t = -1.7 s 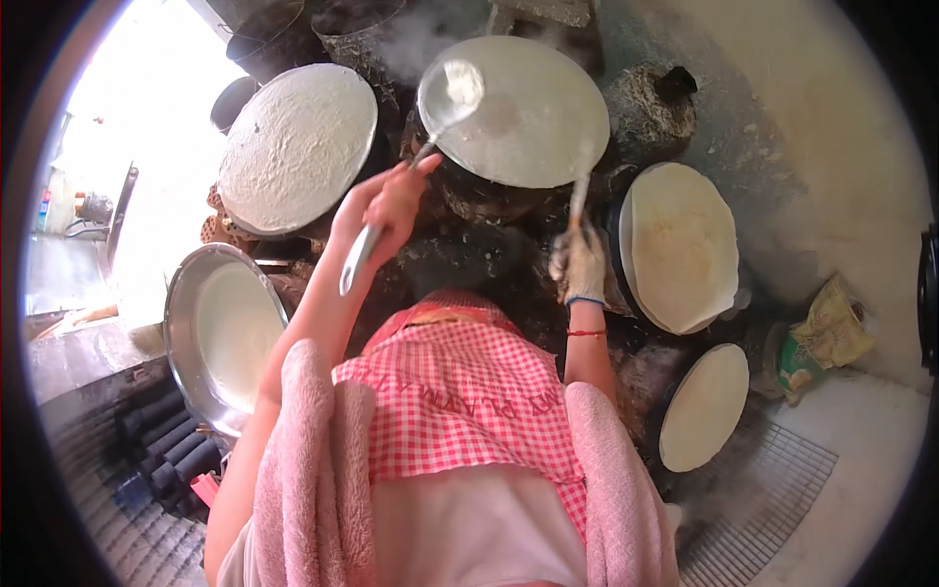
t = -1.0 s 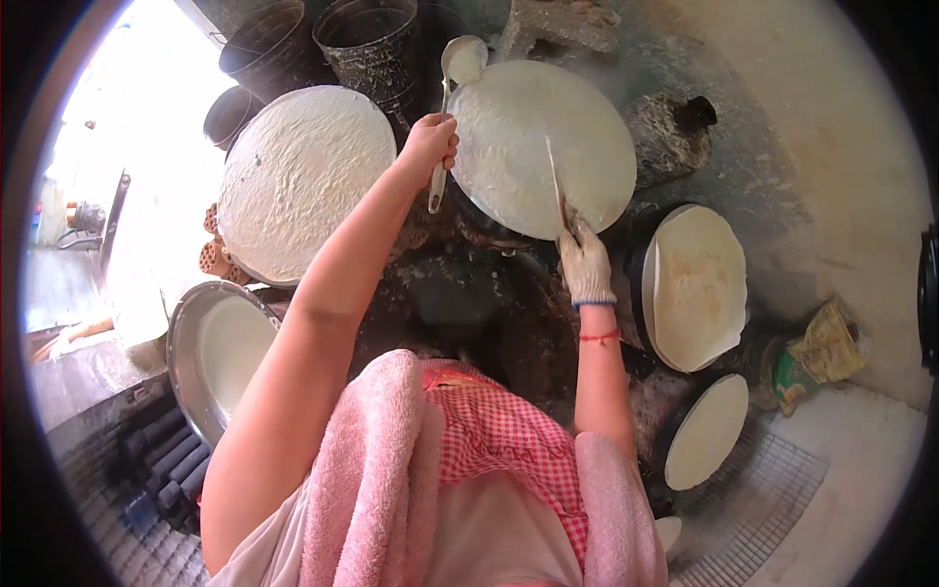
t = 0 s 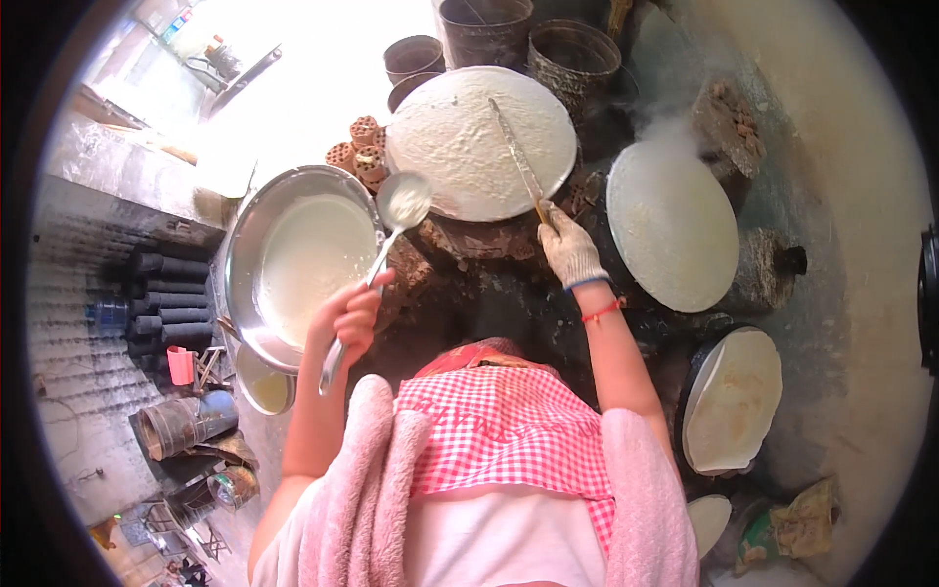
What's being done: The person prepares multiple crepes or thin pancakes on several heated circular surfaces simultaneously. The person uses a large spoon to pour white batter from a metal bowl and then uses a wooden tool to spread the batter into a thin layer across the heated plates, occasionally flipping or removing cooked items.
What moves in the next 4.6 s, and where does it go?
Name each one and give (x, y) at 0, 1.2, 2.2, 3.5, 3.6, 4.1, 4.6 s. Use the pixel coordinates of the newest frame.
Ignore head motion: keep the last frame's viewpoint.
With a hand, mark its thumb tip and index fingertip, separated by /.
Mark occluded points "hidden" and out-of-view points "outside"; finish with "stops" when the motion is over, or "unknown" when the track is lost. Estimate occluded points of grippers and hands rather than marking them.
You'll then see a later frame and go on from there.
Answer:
metal ladle: (377, 264) (550, 275) (626, 317) outside outside (470, 545) (229, 341)
wooden spreader stick: (522, 166) (730, 444) (828, 462) outside outside (630, 564) (318, 338)
thin round crepe: (734, 399) (734, 399) (780, 431) outside stops
left hand: (358, 284)/(391, 273) (503, 274)/(540, 293) (623, 326)/(631, 332) outside outside (459, 533)/(489, 552) (229, 360)/(243, 348)
right hand: (544, 222)/(545, 204) (681, 454)/(675, 455) (806, 463)/(804, 468) outside outside outside/(590, 583) (341, 386)/(346, 359)

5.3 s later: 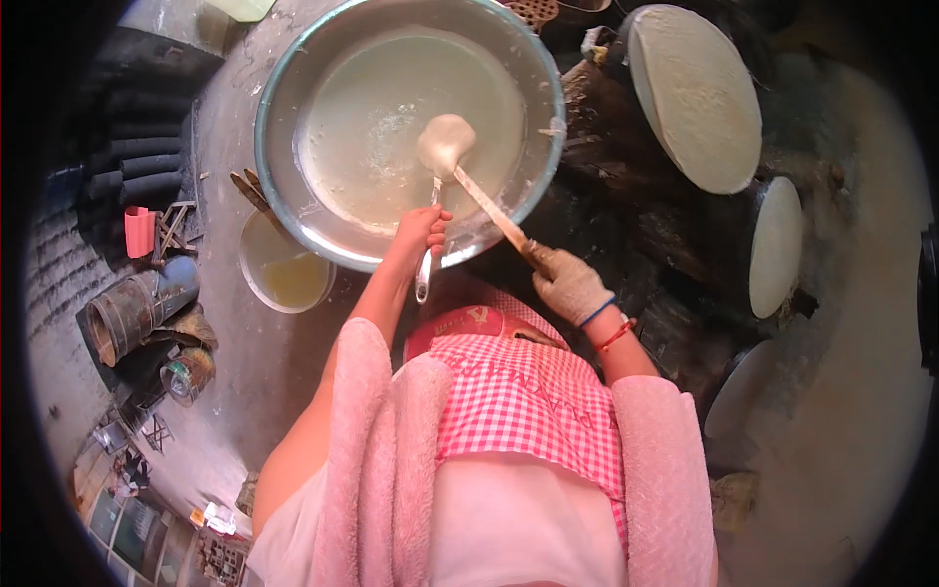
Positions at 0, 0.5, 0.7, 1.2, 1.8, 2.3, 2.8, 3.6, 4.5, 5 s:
metal ladle: (436, 194) (489, 224) hidden (379, 251) (480, 257) (779, 392) (745, 412) (790, 358) (847, 254) (783, 361)
wooden spreader stick: (491, 210) (658, 285) (785, 291) (539, 260) (692, 261) (722, 438) (707, 432) (742, 417) (751, 417) (760, 389)
left hand: (439, 204)/(447, 218) (442, 234)/(510, 245) (80, 349)/(153, 175) (347, 256)/(404, 248) (479, 281)/(485, 284) (766, 400)/(763, 390) (742, 413)/(737, 411) (784, 360)/(778, 361) (828, 256)/(826, 263) (773, 370)/(770, 366)
right hand: (541, 274)/(532, 248) (665, 331)/(675, 310) (727, 367)/(742, 285) (623, 336)/(600, 300) (661, 347)/(673, 324) (685, 453)/(686, 447) (679, 440)/(677, 432) (718, 426)/(716, 422) (734, 427)/(734, 421) (741, 402)/(735, 396)

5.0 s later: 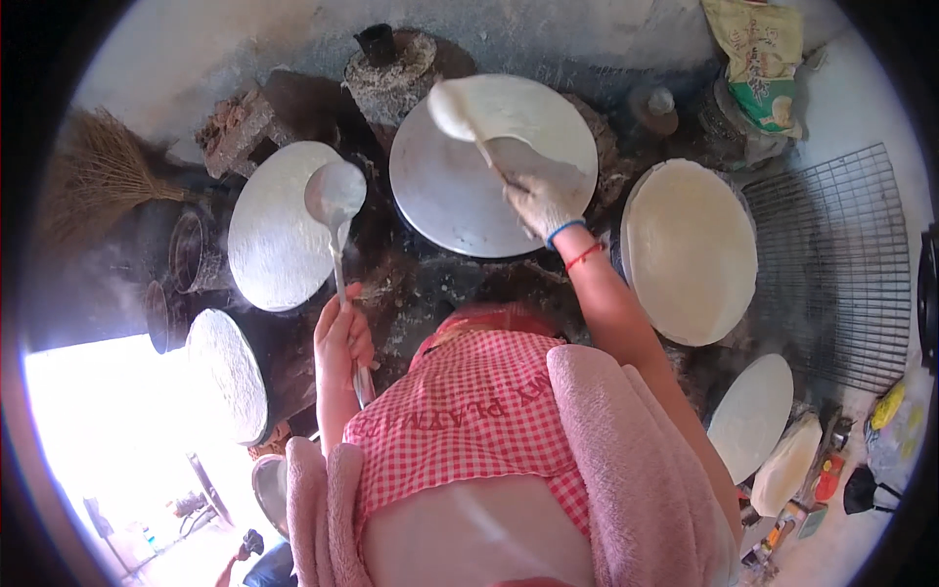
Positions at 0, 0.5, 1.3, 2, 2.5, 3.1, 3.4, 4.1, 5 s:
metal ladle: (339, 264) (308, 266) (332, 229) (439, 277) (269, 310) (265, 347) (276, 360) (338, 287) (461, 241)
wooden spreader stick: (483, 147) (470, 155) (465, 167) (562, 264) (397, 228) (477, 253) (571, 210) (552, 203) (554, 186)
left hand: (346, 303)/(356, 287) (315, 309)/(326, 289) (334, 259)/(327, 236) (421, 326)/(422, 290) (286, 338)/(290, 318) (280, 368)/(281, 347) (293, 379)/(296, 357) (339, 314)/(354, 291) (453, 229)/(460, 235)
right hand: (506, 191)/(506, 196) (525, 186)/(519, 180) (538, 188)/(532, 176) (555, 336)/(564, 317) (405, 278)/(408, 291) (508, 309)/(524, 313) (591, 272)/(595, 279) (557, 245)/(555, 225) (557, 234)/(552, 220)

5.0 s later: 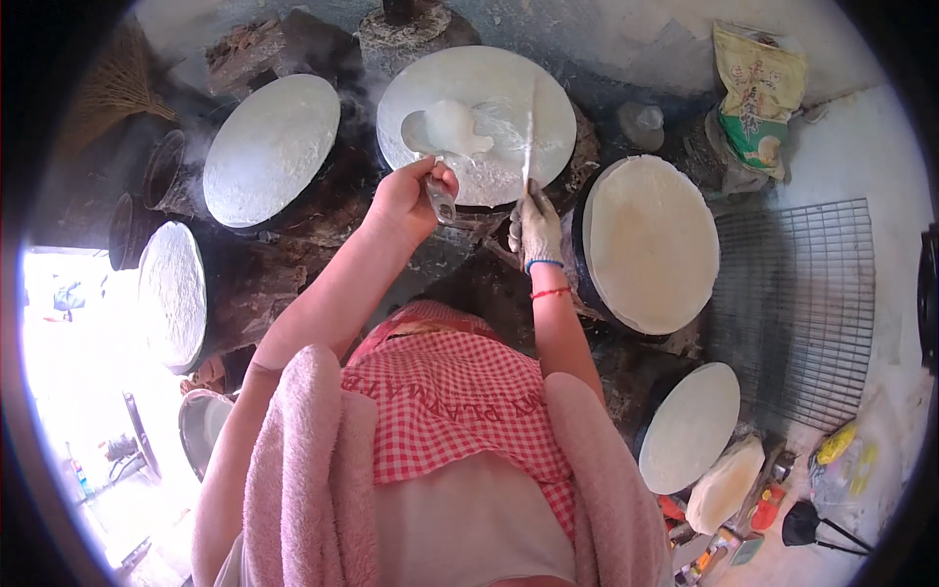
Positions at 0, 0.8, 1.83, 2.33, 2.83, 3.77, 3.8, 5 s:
metal ladle: (433, 169) (456, 152) (250, 414) (221, 502) (218, 547) (198, 465) (195, 455) (591, 486)
wooden spreader stick: (528, 147) (499, 157) (416, 254) (171, 314) (159, 376) hidden hidden (707, 562)
thin round crepe: (172, 295) (172, 295) (172, 295) (172, 295) (174, 301) (247, 138) (275, 142) (732, 499)
left hand: (428, 156)/(433, 162) (461, 164)/(471, 161) (249, 431)/(256, 413) (234, 519)/(230, 501) (235, 563)/(228, 547) (205, 486)/(206, 465) (202, 478)/(205, 457) (562, 506)/(586, 497)
right hand: (523, 189)/(520, 179) (511, 197)/(512, 181) (473, 305)/(463, 304) (208, 358)/(212, 357) (180, 359)/(173, 350) (231, 129)/(226, 123) (270, 147)/(260, 134) (711, 530)/(708, 531)

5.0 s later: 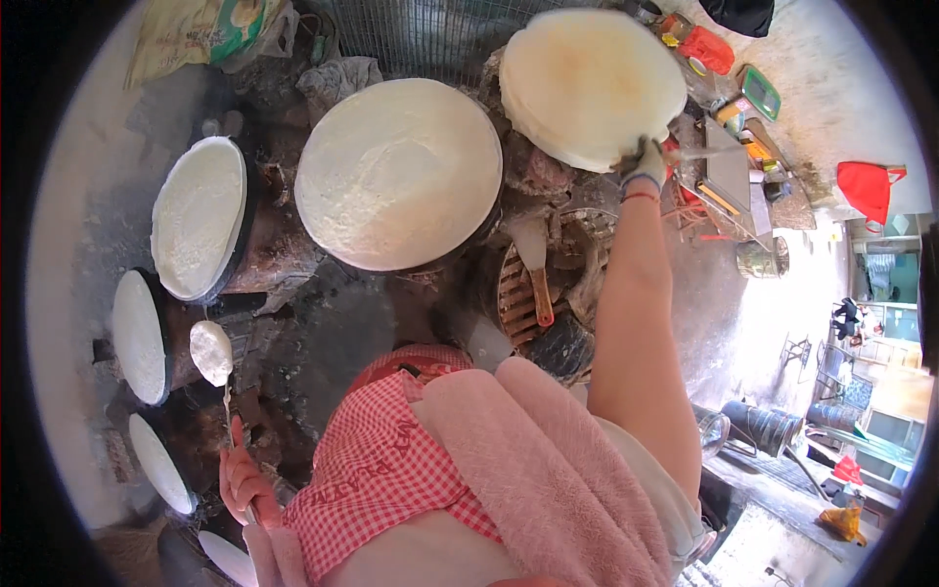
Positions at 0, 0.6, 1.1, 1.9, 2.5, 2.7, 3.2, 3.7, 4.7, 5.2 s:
metal ladle: (227, 411) (206, 457) (242, 583) (221, 564) outside outside outside outside outside outside
wooden spreader stick: (707, 153) (538, 148) (195, 507) (207, 527) (215, 540) (217, 561) (211, 547) (224, 562) (247, 577) (219, 558)
thin round crepe: (591, 88) (526, 113) (526, 113) hidden hidden hidden hidden hidden hidden hidden
left hand: (222, 450)/(238, 419) (205, 485)/(209, 448) (245, 581)/(242, 576) (224, 566)/(220, 561) outside outside outside outside outside outside
right hand: (645, 133)/(646, 139) (497, 185)/(506, 170) (222, 500)/(210, 495) (214, 511)/(209, 512) (220, 531)/(217, 526) (218, 551)/(218, 546) (212, 541)/(212, 538) (221, 545)/(224, 543) (223, 551)/(229, 555) (210, 549)/(212, 551)

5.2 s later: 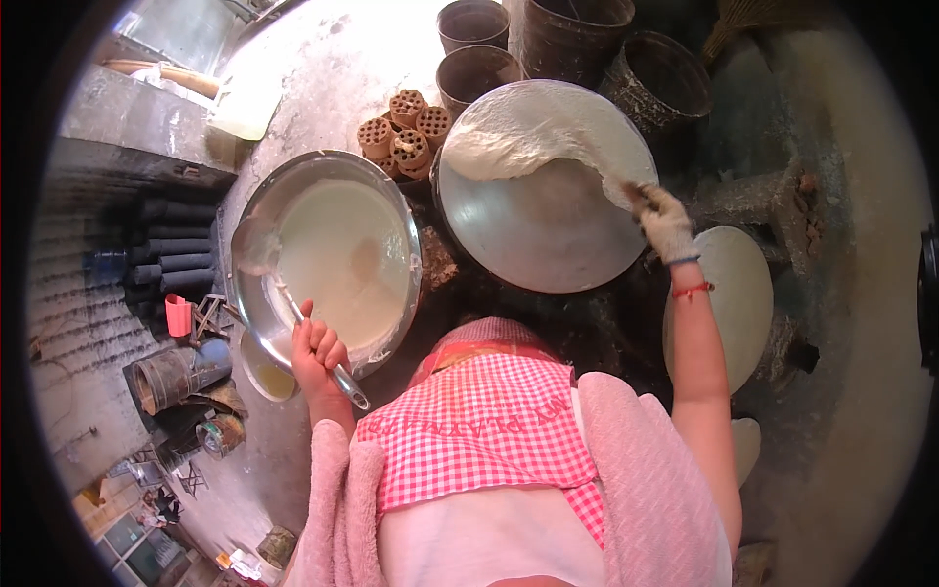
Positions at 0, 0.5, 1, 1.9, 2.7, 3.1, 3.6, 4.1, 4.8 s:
metal ladle: (293, 308) (409, 215) (470, 323) (262, 337) (298, 363) (310, 340) (290, 341) (453, 312) (451, 304)
wooden spreader stick: (605, 169) (578, 180) (574, 294) (601, 296) (612, 227) (560, 226) (621, 264) (599, 312) (504, 296)
left hand: (303, 320)/(309, 302) (402, 275)/(397, 234) (434, 371)/(451, 340) (270, 342)/(278, 330) (304, 369)/(314, 351) (312, 340)/(320, 325) (296, 344)/(304, 326) (453, 323)/(472, 313) (427, 320)/(474, 316)
right hand: (629, 197)/(624, 182) (623, 225)/(615, 209) (580, 367)/(589, 353) (599, 330)/(588, 335) (614, 258)/(604, 259) (561, 290)/(564, 272) (610, 296)/(612, 279) (604, 353)/(603, 328) (539, 337)/(538, 313)

